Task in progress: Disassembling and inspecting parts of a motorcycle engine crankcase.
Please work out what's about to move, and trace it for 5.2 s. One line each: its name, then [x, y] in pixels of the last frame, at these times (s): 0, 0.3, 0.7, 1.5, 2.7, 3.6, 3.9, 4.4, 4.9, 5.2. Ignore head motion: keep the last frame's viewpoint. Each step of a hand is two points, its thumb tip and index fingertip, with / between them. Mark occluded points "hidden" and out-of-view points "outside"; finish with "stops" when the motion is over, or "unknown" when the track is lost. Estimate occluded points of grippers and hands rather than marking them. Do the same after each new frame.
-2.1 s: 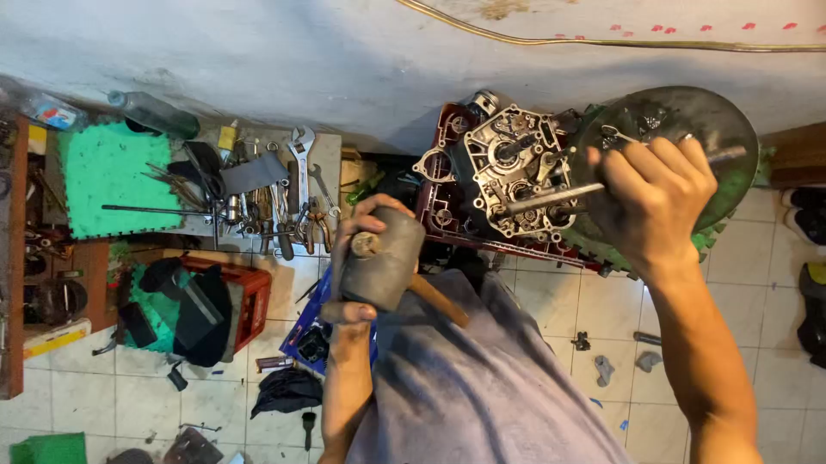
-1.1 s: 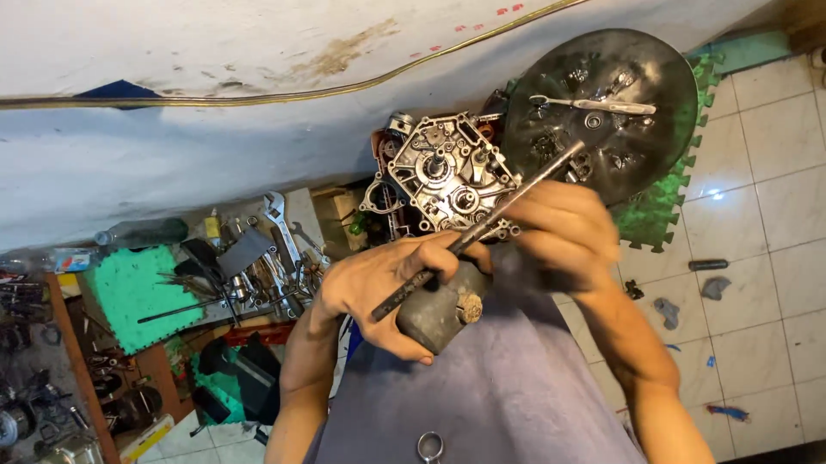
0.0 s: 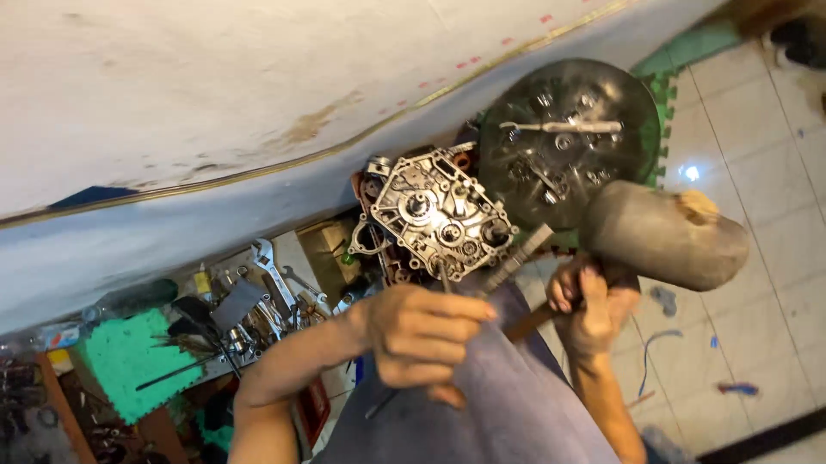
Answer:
rubber mallet with wooden handle: [656, 240] [613, 254] [585, 242] [645, 217] [673, 199] [465, 218] [773, 182] [712, 208] [602, 217] [741, 238]
steel T-handle socket wrench: [462, 317] [461, 269] [469, 266] [465, 259] [486, 268] [419, 285] [414, 270] [505, 303] [494, 302] [474, 296]
left hand: [468, 415]/[434, 360] [466, 356]/[434, 325] [476, 320]/[446, 315] [501, 344]/[464, 334] [483, 328]/[458, 323] [416, 331]/[393, 320] [451, 309]/[417, 312] [527, 380]/[483, 361] [507, 370]/[470, 360] [491, 365]/[450, 361]
right hand: [593, 270]/[583, 275] [548, 270]/[554, 268] [543, 268]/[553, 248] [611, 288]/[607, 286] [504, 274]/[522, 299] [481, 306]/[486, 303] [602, 279]/[610, 300] [583, 294]/[598, 316] [496, 288]/[515, 304] [570, 295]/[569, 290]

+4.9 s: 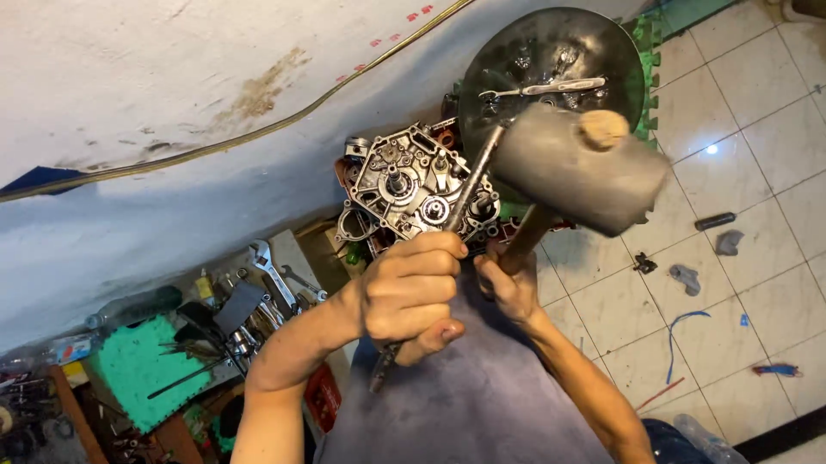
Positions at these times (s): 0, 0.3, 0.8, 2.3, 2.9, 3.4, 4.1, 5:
rubber mallet with wooden handle: [577, 174] [721, 174] [383, 234] [657, 102] [687, 93] [610, 305] [718, 341] [455, 323]
steel T-handle socket wrench: [441, 251] [419, 245] [331, 295] [386, 268] [392, 285] [447, 227] [441, 205] [436, 208]
left hand: [457, 316]/[424, 313] [438, 311]/[402, 314] [461, 306]/[425, 306] [408, 276]/[412, 262] [390, 268]/[392, 260] [427, 257]/[430, 245] [424, 233]/[438, 219] [419, 228]/[437, 207]
right hand: [479, 260]/[499, 274] [554, 259]/[553, 254] [464, 275]/[471, 280] [595, 209]/[599, 225] [607, 209]/[614, 231] [607, 291]/[607, 283] [634, 328]/[656, 336] [446, 302]/[430, 303]

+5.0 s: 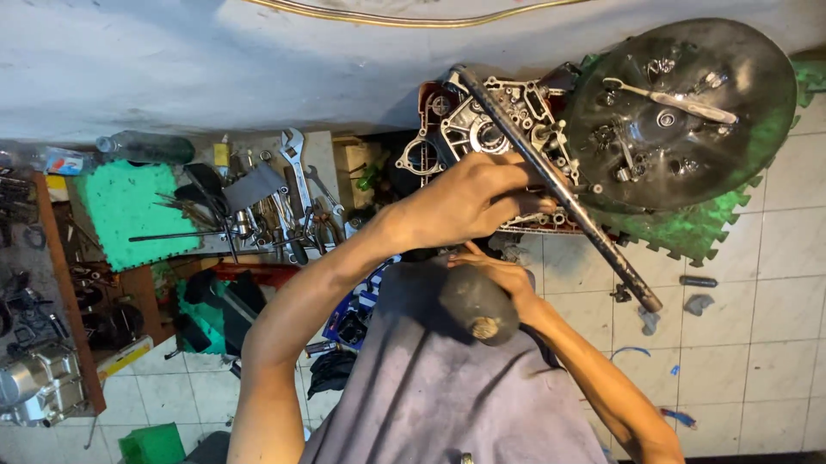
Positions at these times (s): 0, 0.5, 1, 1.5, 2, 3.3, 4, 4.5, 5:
rubber mallet with wooden handle: [478, 304] [456, 314] [445, 286] [423, 282] [420, 279] hidden [439, 197] stops
steel T-handle socket wrench: [555, 188] [558, 187] [554, 194] [563, 188] [561, 194] [547, 228] [565, 248] [573, 253] [537, 245]
left hand: [522, 201]/[557, 188] [522, 207]/[547, 190] [518, 211]/[537, 197] [523, 200]/[545, 193] [532, 207]/[572, 186] [536, 234]/[555, 218] [552, 260]/[563, 234] [560, 278]/[544, 267] [543, 275]/[524, 265]
right hand: [478, 280]/[460, 274] [450, 303]/[439, 281] [437, 281]/[433, 268] [431, 278]/[427, 248] [430, 274]/[419, 252] [641, 264]/[640, 255] [519, 240]/[526, 220] [651, 117]/[694, 72] [568, 303]/[572, 223]

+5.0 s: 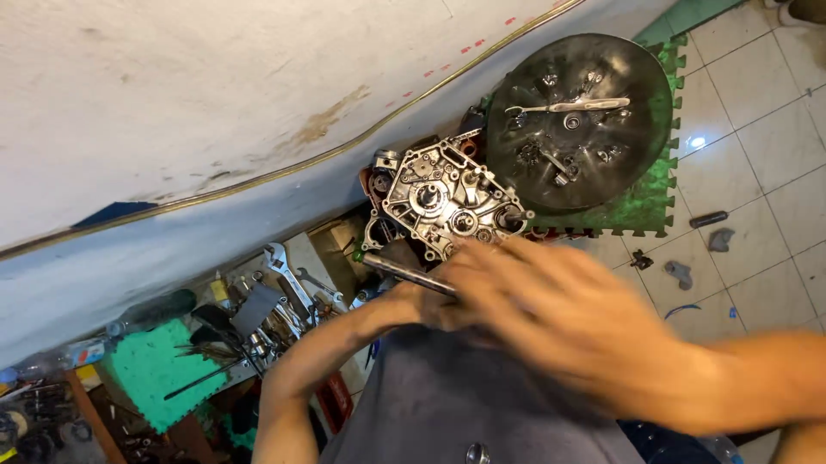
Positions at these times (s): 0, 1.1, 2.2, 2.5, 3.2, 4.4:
steel T-handle socket wrench: [471, 295] [514, 313] [495, 292] [488, 289] [497, 287] [481, 295]
left hand: [495, 310]/[477, 306] [515, 297]/[484, 293] [518, 306]/[485, 303] [507, 306]/[477, 303] [496, 300]/[507, 281] [504, 284]/[472, 285]
right hand: [502, 344]/[472, 287] [518, 442]/[576, 427] [637, 187]/[631, 229] [579, 240]/[554, 201] [479, 344]/[504, 332] [396, 409]/[441, 409]

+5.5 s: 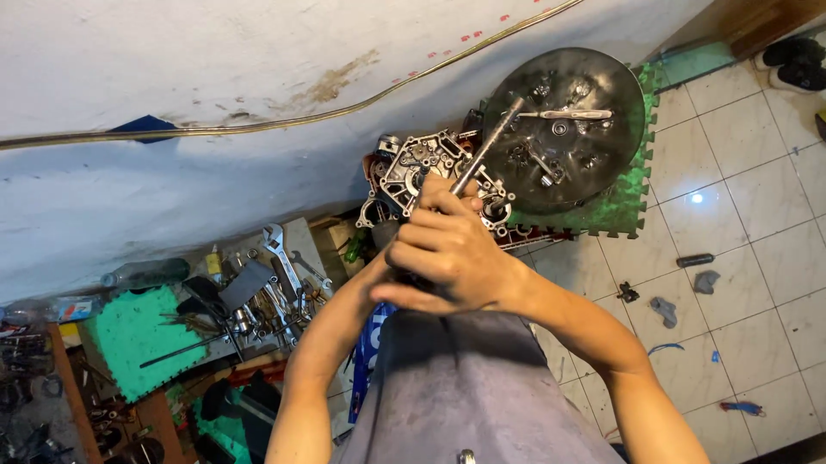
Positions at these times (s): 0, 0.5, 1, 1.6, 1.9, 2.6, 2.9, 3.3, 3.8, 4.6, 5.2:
steel T-handle socket wrench: [458, 188] [454, 193] [466, 181] [478, 193] [465, 197] [460, 175] [450, 176] [461, 170] [459, 158] [485, 183] [475, 177]
left hand: [483, 212]/[459, 224] [462, 200]/[460, 210] [471, 195]/[478, 196] [495, 210]/[478, 223] [481, 207]/[458, 221] [474, 187]/[466, 200] [467, 175]/[459, 184] [469, 186]/[469, 197] [471, 178]/[471, 177] [494, 191]/[483, 210] [485, 191]/[479, 205]
right hand: [376, 295]/[409, 266] [510, 275]/[497, 268] [551, 185]/[546, 183] [436, 82]/[443, 76] [442, 344]/[458, 332] [434, 96]/[461, 103] [409, 282]/[425, 266] [532, 74]/[537, 102] [386, 228]/[405, 217] [435, 43]/[442, 54] [488, 240]/[529, 249]

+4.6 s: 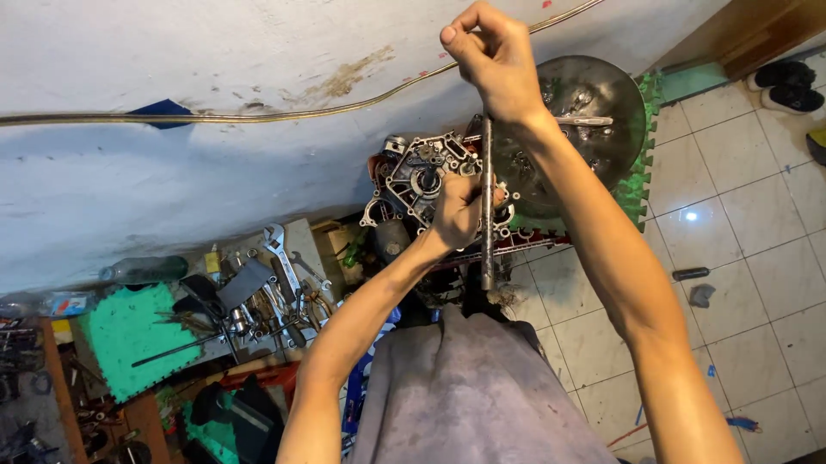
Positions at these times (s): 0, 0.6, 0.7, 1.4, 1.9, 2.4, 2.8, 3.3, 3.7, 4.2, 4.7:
steel T-handle socket wrench: [488, 180] [480, 174] [477, 172] [487, 176] [485, 185] [462, 160] [466, 167] [472, 177] [470, 173] [461, 181] [479, 164]
left hand: [496, 190]/[484, 209] [487, 189]/[481, 204] [489, 193]/[490, 200] [497, 191]/[489, 197] [487, 197]/[483, 207] [474, 190]/[480, 163] [478, 199]/[488, 177] [506, 191]/[464, 194] [506, 180]/[462, 193] [491, 200]/[475, 209] [497, 194]/[468, 207]
right hand: [446, 36]/[452, 48] [493, 236]/[533, 246] [505, 184]/[538, 205] [484, 282]/[526, 271] [498, 97]/[517, 117] [412, 172]/[437, 113] [410, 175]/[380, 105] [425, 288]/[422, 259] [505, 303]/[515, 274] [597, 127]/[578, 122] [467, 239]/[463, 220]

